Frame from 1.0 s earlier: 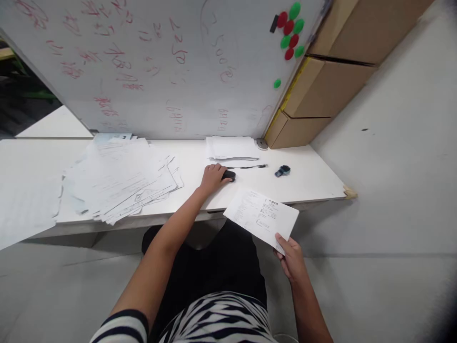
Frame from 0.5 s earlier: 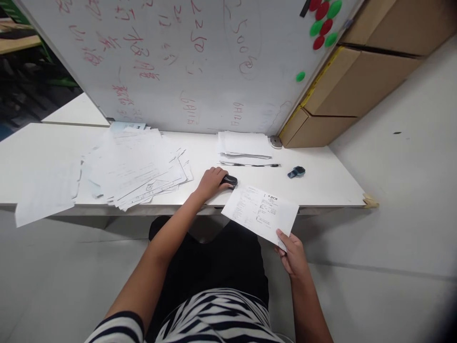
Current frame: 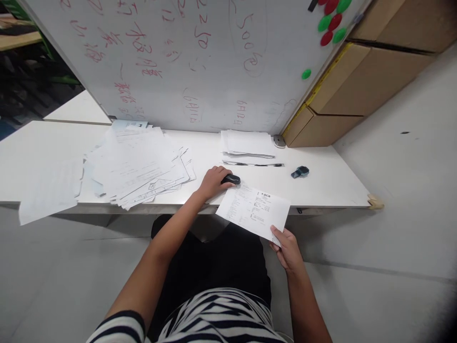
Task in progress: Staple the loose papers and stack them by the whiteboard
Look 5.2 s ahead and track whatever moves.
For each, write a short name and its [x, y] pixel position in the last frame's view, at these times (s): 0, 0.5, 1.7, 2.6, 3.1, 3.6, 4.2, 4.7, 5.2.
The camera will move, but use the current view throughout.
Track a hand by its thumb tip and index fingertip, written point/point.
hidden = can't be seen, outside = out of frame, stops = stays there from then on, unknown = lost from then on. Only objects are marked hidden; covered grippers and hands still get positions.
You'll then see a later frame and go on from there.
set of printed white paper sheets: [254, 212] [251, 211] [251, 209] [272, 206] [266, 197] [251, 138] [250, 142] stops
left hand: [235, 184]/[232, 176] [232, 174]/[232, 179] [250, 165]/[248, 157] [225, 184]/[222, 177] [225, 184]/[223, 177] [226, 182]/[221, 176] [225, 181]/[221, 175] [221, 180]/[218, 164] [171, 172]/[158, 161]
right hand: [272, 226]/[270, 230] [268, 226]/[265, 230] [263, 224]/[260, 227] [294, 222]/[293, 221] [288, 212]/[287, 210] [266, 139]/[268, 143] [230, 177]/[228, 169] [230, 180]/[229, 169] [234, 176]/[235, 166]

